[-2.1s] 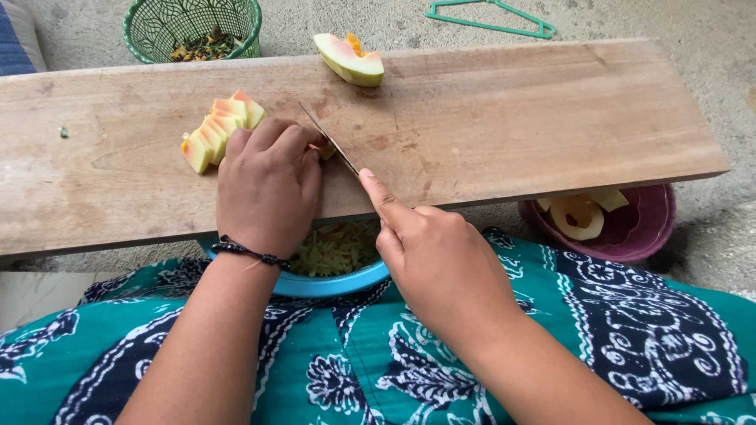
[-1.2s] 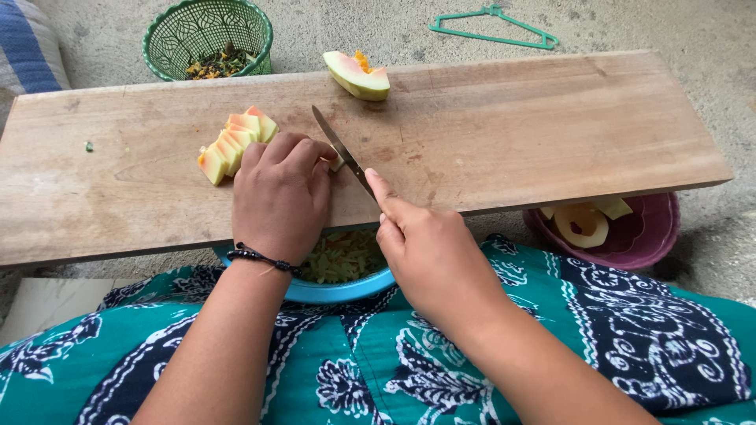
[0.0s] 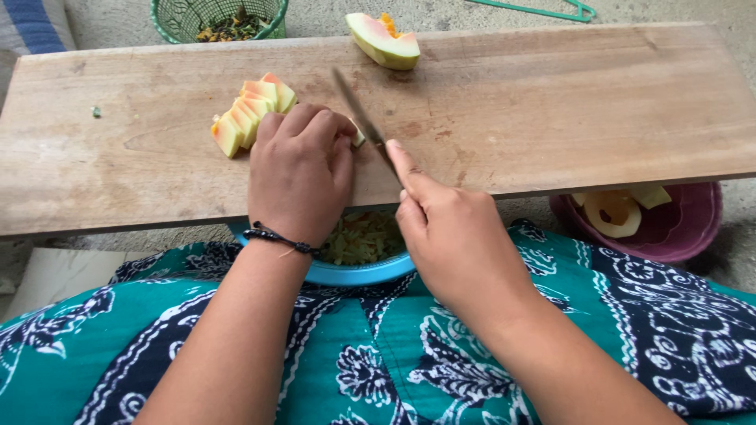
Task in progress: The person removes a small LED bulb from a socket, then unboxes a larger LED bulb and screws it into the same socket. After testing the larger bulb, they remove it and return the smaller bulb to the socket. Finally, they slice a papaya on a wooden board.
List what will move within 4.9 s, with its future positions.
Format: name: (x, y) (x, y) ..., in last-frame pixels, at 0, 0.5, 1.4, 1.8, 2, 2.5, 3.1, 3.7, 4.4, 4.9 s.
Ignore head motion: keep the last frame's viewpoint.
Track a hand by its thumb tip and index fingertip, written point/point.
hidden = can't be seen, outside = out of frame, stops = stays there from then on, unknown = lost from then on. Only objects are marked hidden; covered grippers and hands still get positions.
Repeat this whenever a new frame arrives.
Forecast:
small kitchen knife: (372, 132) (370, 143) (368, 150) (359, 136) (371, 136) (359, 138) (363, 147) (355, 135) (338, 153) (335, 151)
left hand: (344, 140)/(348, 139) (345, 143)/(348, 137) (341, 144)/(344, 137) (340, 143)/(343, 139) (339, 142)/(341, 140) (341, 142)/(343, 136) (341, 145)/(339, 135) (339, 146)/(336, 141) (230, 145)/(217, 116) (239, 156)/(221, 131)
right hand: (404, 198)/(390, 145) (401, 219)/(386, 154) (404, 230)/(388, 154) (392, 210)/(377, 144) (398, 205)/(385, 142) (388, 211)/(375, 148) (397, 227)/(381, 155) (386, 207)/(374, 146) (377, 231)/(358, 159) (368, 227)/(355, 162)

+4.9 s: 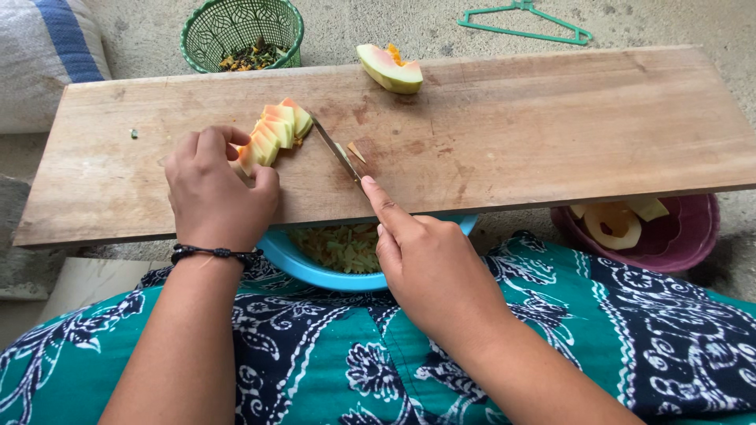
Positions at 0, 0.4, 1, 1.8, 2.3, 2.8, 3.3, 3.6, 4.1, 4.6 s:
small kitchen knife: (348, 165) (358, 160) (373, 159) (398, 158) (405, 156) (373, 160) (370, 153) (365, 147) (369, 151) (370, 153)
square papaya slice with orange pulp: hidden hidden hidden (297, 153) (353, 153) stops
left hand: (259, 171)/(244, 148) (262, 170)/(240, 155) (261, 173)/(252, 149) (307, 147)/(299, 128) (372, 165)/(362, 110) (337, 182)/(337, 163) (339, 171)/(336, 160) (345, 171)/(335, 159) (345, 170)/(334, 157) (349, 166)/(332, 154)
right hand: (379, 234)/(366, 175) (388, 226)/(374, 170) (399, 220)/(387, 163) (422, 220)/(413, 164) (429, 218)/(418, 163) (409, 229)/(395, 178) (400, 222)/(386, 163) (396, 215)/(382, 157) stops

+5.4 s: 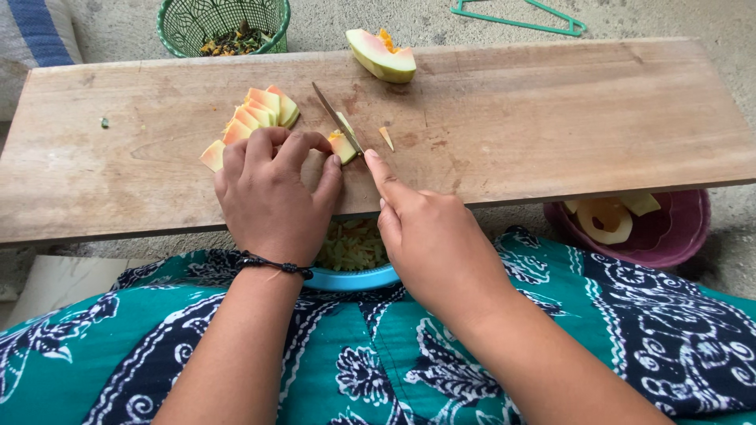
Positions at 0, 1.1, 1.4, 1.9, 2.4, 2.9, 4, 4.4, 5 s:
small kitchen knife: (352, 141) (349, 139) (351, 148) (344, 141) (352, 147) (392, 146) (375, 146) (362, 149) (380, 152)
left hand: (333, 160)/(321, 149) (334, 162)/(322, 151) (333, 161)/(321, 149) (333, 160)/(321, 151) (346, 164)/(322, 156) (348, 161)/(351, 146) (328, 165)/(332, 152) (328, 167)/(333, 155) (327, 168)/(332, 159)
right hand: (382, 209)/(369, 149) (378, 208)/(364, 149) (386, 229)/(371, 160) (375, 213)/(365, 149) (384, 211)/(369, 160) (423, 221)/(407, 153) (403, 219)/(390, 158) (395, 230)/(379, 160) (409, 220)/(393, 156)

